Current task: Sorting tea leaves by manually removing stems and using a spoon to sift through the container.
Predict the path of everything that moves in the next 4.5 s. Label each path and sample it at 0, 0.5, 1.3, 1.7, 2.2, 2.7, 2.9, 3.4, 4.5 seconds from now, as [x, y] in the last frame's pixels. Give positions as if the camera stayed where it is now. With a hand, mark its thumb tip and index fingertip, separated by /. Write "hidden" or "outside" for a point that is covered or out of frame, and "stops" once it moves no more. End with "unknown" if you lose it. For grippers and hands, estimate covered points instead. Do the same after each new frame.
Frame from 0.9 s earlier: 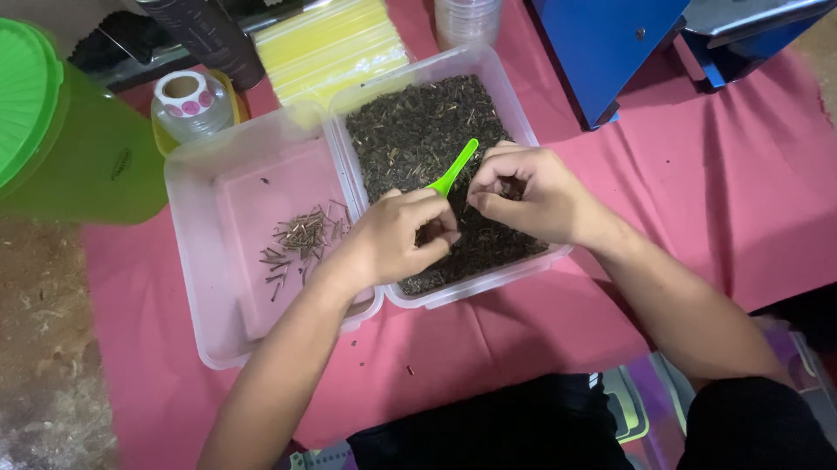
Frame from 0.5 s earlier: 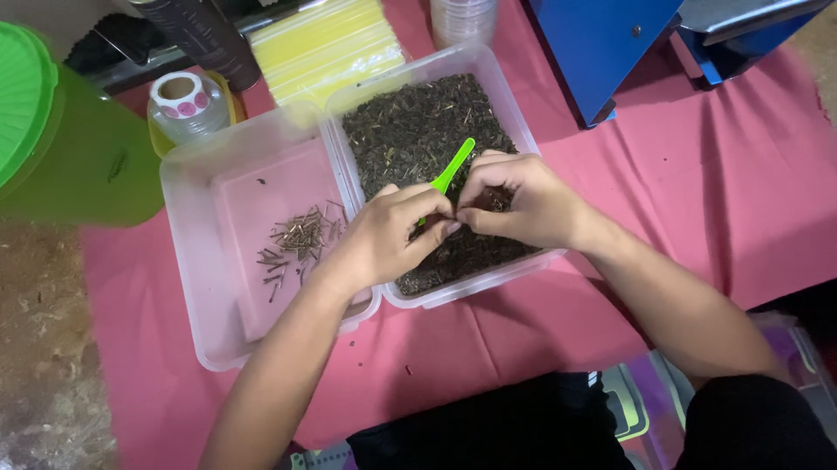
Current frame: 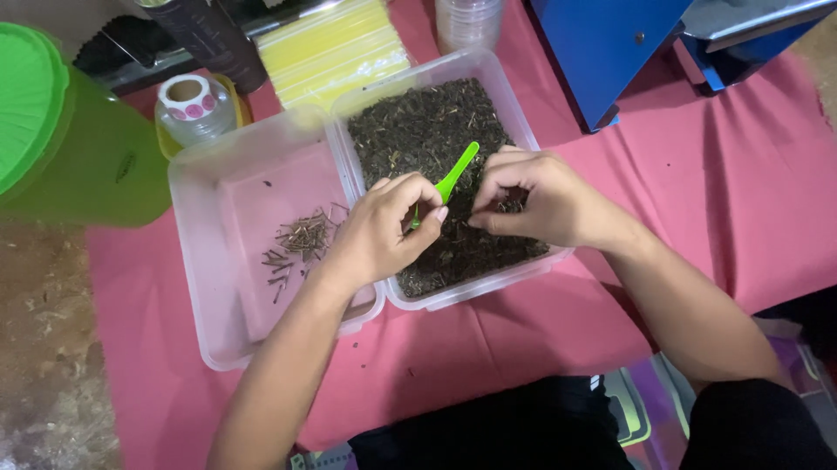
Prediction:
thin brown tea stem: hidden hidden hidden [445, 19] [377, 82] [378, 77] [380, 76] [394, 75] hidden
left hand: [446, 214]/[440, 208] [425, 198]/[423, 197] [316, 166]/[317, 177] [305, 135]/[310, 136] [284, 134]/[310, 134] [305, 128]/[306, 135] [308, 129]/[303, 134] [324, 134]/[300, 137] [317, 152]/[288, 187]
right hand: [475, 226]/[482, 217] [468, 165]/[449, 172] [393, 130]/[373, 112] [434, 53]/outside [375, 119]/[396, 76] [378, 111]/[414, 63] [382, 113]/[424, 59] [374, 120]/[423, 62] [372, 143]/[376, 125]

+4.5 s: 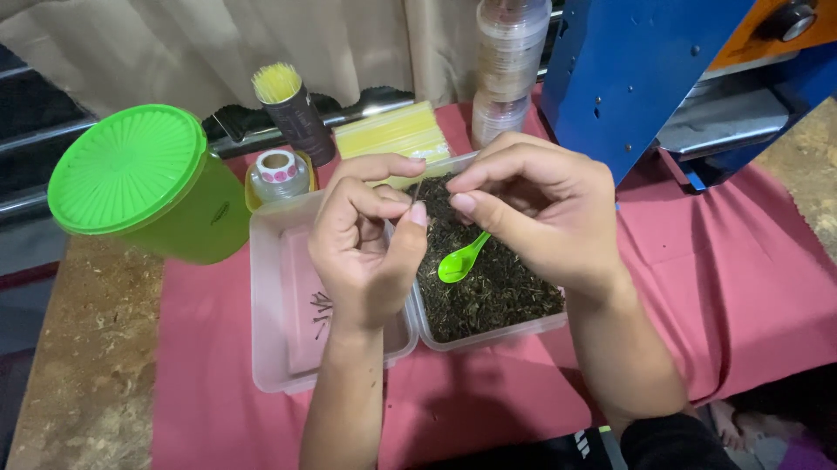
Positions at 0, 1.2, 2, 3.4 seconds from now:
left hand: [415, 202]/[398, 220] [439, 203]/[429, 208] [440, 202]/[410, 178] [432, 196]/[424, 195]
right hand: [452, 199]/[456, 188] [458, 211]/[456, 202] [460, 201]/[461, 190] [462, 181]/[476, 132]

